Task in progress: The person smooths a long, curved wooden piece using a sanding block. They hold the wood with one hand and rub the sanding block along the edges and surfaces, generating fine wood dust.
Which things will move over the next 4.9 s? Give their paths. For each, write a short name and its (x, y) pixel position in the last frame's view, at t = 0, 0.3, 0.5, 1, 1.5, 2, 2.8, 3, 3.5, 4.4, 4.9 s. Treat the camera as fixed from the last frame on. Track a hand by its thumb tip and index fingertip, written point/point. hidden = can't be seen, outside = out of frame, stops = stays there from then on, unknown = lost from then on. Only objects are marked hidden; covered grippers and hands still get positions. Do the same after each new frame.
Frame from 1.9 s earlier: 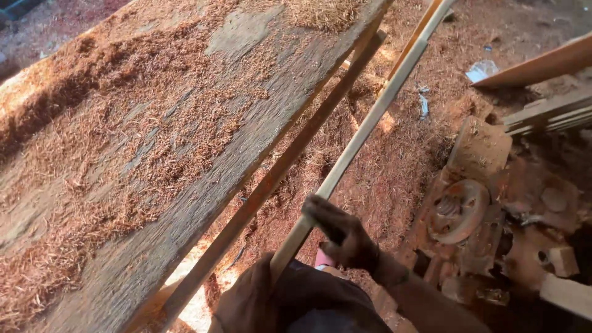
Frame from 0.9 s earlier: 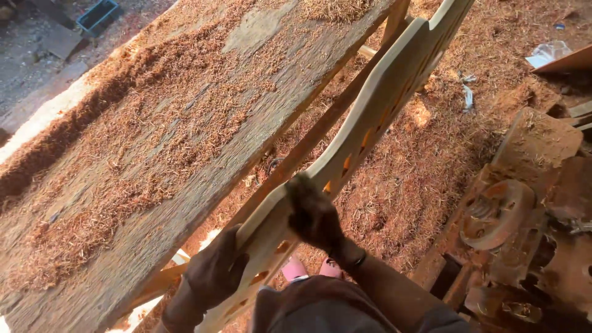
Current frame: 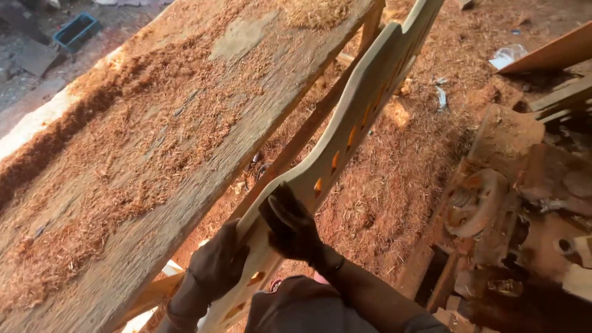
long curved slotted wooden panel: (340, 143) (339, 144) (342, 146) (355, 135) (362, 136) (367, 123) (361, 140) (370, 123) (353, 129) (330, 146) (316, 155)
gray-green sanding block: (276, 210) (308, 176) (307, 183) (324, 167) (327, 163) (338, 149) (316, 175) (347, 148) (339, 164) (320, 176) (317, 169)
left hand: (247, 246)/(240, 221) (250, 241)/(243, 216) (249, 244)/(244, 218) (253, 248)/(244, 220) (253, 250)/(247, 226) (255, 252)/(249, 226) (263, 254)/(255, 228) (264, 256)/(253, 230) (264, 257)/(254, 233) (251, 266)/(236, 241) (224, 297)/(200, 283)
right hand: (276, 221)/(271, 197) (299, 195)/(304, 166) (300, 201)/(298, 176) (312, 183)/(315, 159) (318, 178)/(318, 153) (331, 166)/(327, 144) (326, 193)/(301, 172) (351, 165)/(339, 131) (346, 183)/(329, 157) (323, 193)/(312, 165) (318, 184)/(306, 157)

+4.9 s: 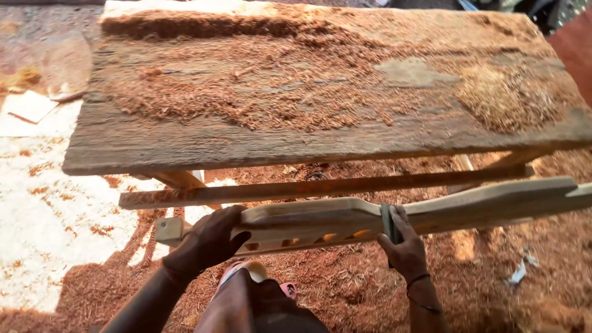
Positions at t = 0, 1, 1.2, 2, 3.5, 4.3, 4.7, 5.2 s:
long curved slotted wooden panel: (412, 218) (351, 176) (332, 165) (329, 130) (380, 145) (385, 147) (378, 151) (384, 160)
gray-green sanding block: (390, 224) (361, 269) (337, 272) (303, 130) (337, 125) (334, 127) (328, 129) (336, 128)
left hand: (247, 237)/(243, 210) (246, 175)/(242, 165) (248, 168)/(245, 158) (240, 167)/(247, 151) (237, 188)/(253, 160) (237, 186)/(252, 159) (235, 186)/(252, 158) (232, 186)/(249, 157)
right hand: (379, 235)/(391, 207) (363, 251)/(369, 233) (342, 253)/(354, 236) (292, 142)/(312, 115) (319, 143)/(336, 114) (324, 141)/(329, 114) (315, 145)/(327, 119) (317, 144)/(329, 119)

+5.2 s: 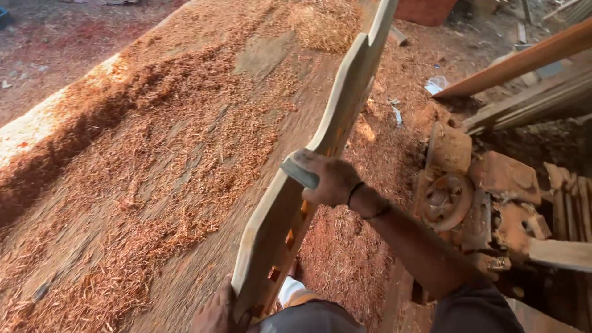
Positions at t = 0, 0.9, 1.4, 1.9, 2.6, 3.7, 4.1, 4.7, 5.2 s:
long curved slotted wooden panel: (326, 148) (322, 161) (316, 163) (318, 160) (324, 163) (329, 150) (329, 149) (325, 156) (329, 150)
gray-green sanding block: (300, 172) (285, 200) (265, 248) (278, 210) (272, 250) (302, 175) (304, 177) (278, 236) (290, 198)
left hand: (253, 314)/(225, 273) (256, 316)/(226, 276) (258, 314)/(227, 277) (259, 317)/(228, 278) (262, 313)/(232, 276) (260, 310)/(232, 273) (265, 309)/(233, 273) (262, 316)/(235, 275) (263, 315)/(236, 275)
right hand: (301, 201)/(285, 171) (296, 212)/(276, 183) (284, 246)/(256, 222) (295, 234)/(267, 204) (291, 251)/(260, 223) (310, 191)/(296, 156) (310, 199)/(295, 164) (296, 245)/(269, 213) (303, 217)/(277, 193)

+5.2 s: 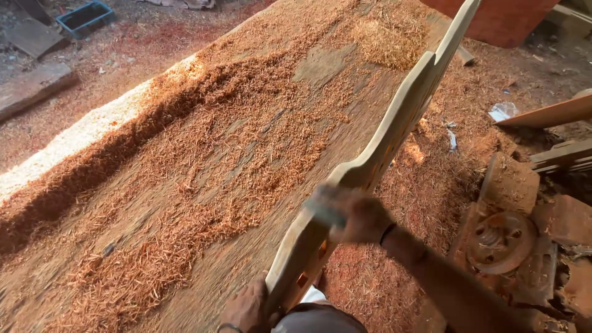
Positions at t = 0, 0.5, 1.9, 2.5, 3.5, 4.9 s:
long curved slotted wooden panel: (368, 169) (367, 161) (351, 162) (357, 153) (355, 160) (371, 153)
gray-green sanding block: (325, 210) (349, 181) (304, 229) (332, 191) (314, 244) (359, 169)
left hand: (278, 318)/(259, 273) (281, 317)/(261, 272) (288, 306)/(271, 273) (288, 307)/(282, 280) (287, 306)/(283, 278) (290, 312)/(284, 281)
right hand: (334, 230)/(313, 203) (349, 205)/(336, 174) (321, 231)/(319, 218) (337, 213)/(335, 201) (334, 255)/(307, 222) (367, 190)/(350, 167)

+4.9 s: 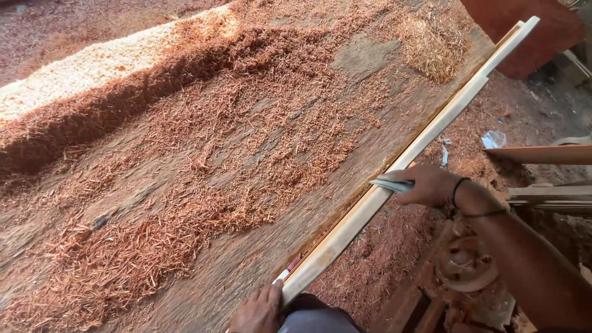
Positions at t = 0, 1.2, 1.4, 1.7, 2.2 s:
long curved slotted wooden panel: (396, 166) (395, 164) (394, 172) (392, 168) (375, 179)
gray-green sanding block: (391, 184) (384, 186) (365, 221) (373, 196) (343, 238)
right hand: (397, 209)/(378, 179) (391, 209)/(384, 196) (380, 238)/(363, 214) (375, 225)/(367, 200) (354, 261)/(336, 217)

